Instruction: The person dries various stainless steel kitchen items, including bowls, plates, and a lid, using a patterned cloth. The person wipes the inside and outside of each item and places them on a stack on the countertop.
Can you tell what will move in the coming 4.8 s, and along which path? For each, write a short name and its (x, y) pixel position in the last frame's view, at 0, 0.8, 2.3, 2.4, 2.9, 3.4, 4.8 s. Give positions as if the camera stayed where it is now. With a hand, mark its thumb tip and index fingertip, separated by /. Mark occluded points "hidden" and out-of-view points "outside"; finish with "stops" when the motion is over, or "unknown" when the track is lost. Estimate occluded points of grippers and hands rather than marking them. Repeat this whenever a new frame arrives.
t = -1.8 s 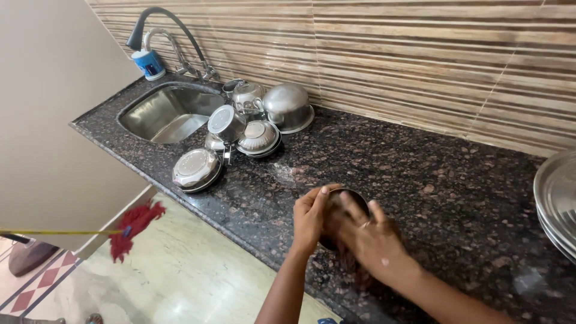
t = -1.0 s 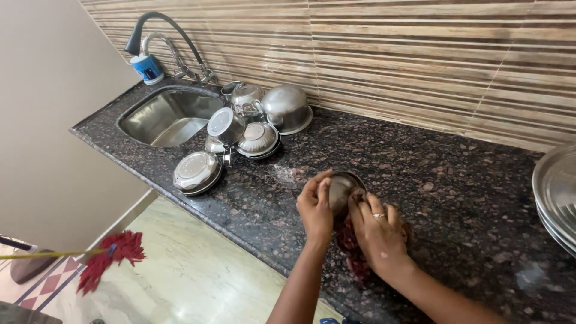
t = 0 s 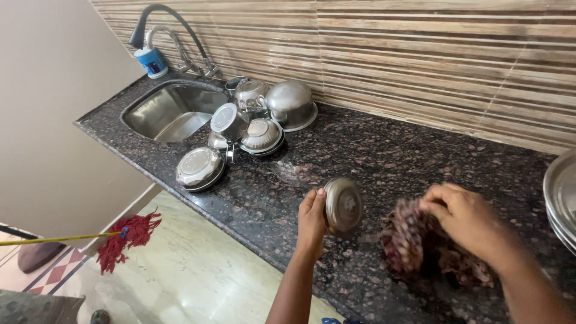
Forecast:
small shallow steel dish: (343, 207) (354, 192) (369, 198) (364, 206) (355, 212) (362, 228) (350, 233)
red and beige patterned cloth: (423, 245) (427, 243) (403, 244) (406, 251) (433, 249) (450, 263) (434, 264)
left hand: (320, 192)/(328, 200) (321, 186)/(343, 178) (339, 186)/(345, 189) (339, 189)/(353, 194) (334, 198)/(342, 183) (343, 205)/(356, 196) (327, 207)/(343, 199)
right hand: (421, 210)/(422, 208) (334, 203)/(325, 178) (411, 172)/(397, 189) (400, 197)/(395, 214) (360, 224)/(365, 196) (360, 242)/(354, 212) (345, 246)/(342, 231)

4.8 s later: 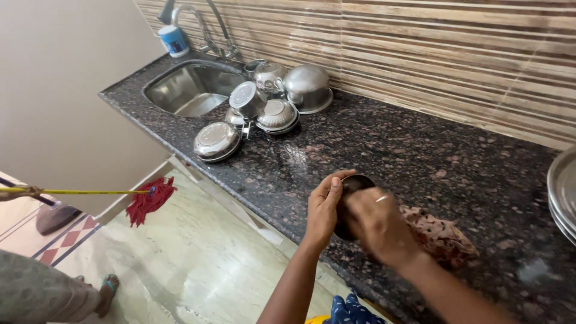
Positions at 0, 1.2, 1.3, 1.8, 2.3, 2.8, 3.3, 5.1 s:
small shallow steel dish: (355, 203) (372, 172) (371, 173) (401, 173) (404, 160) (463, 185) outside hidden
red and beige patterned cloth: (432, 236) (433, 237) (432, 235) (411, 211) (432, 211) (445, 238) (431, 229) (427, 232)
left hand: (335, 177)/(351, 172) (361, 154)/(369, 147) (349, 153)/(359, 146) (379, 165)/(385, 165) (374, 155)/(392, 157) (432, 165)/(435, 180) outside unknown
right hand: (349, 216)/(347, 202) (379, 212)/(377, 198) (363, 216)/(365, 201) (424, 169)/(430, 158) (378, 162)/(382, 144) (532, 203)/(517, 199) (451, 245)/(467, 237) (448, 227)/(457, 216)

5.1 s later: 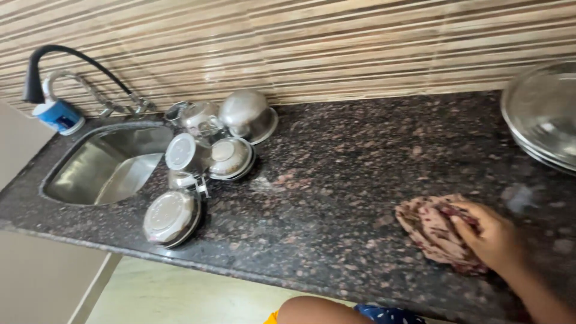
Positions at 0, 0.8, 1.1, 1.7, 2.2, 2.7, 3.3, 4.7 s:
red and beige patterned cloth: (439, 231) (454, 253) (452, 251) (444, 250) (449, 256) (452, 258) (426, 234) (451, 226)
small steel saucepan with wire handle: (188, 155) (185, 157) (181, 148) (293, 168) (399, 203) (422, 193) (400, 195) (406, 180)
right hand: (456, 219)/(458, 204) (474, 244)/(473, 231) (473, 244)/(474, 233) (465, 238)/(467, 223) (465, 240)/(468, 228) (465, 238)/(469, 224) (399, 170)/(405, 156) (387, 190)/(383, 180)

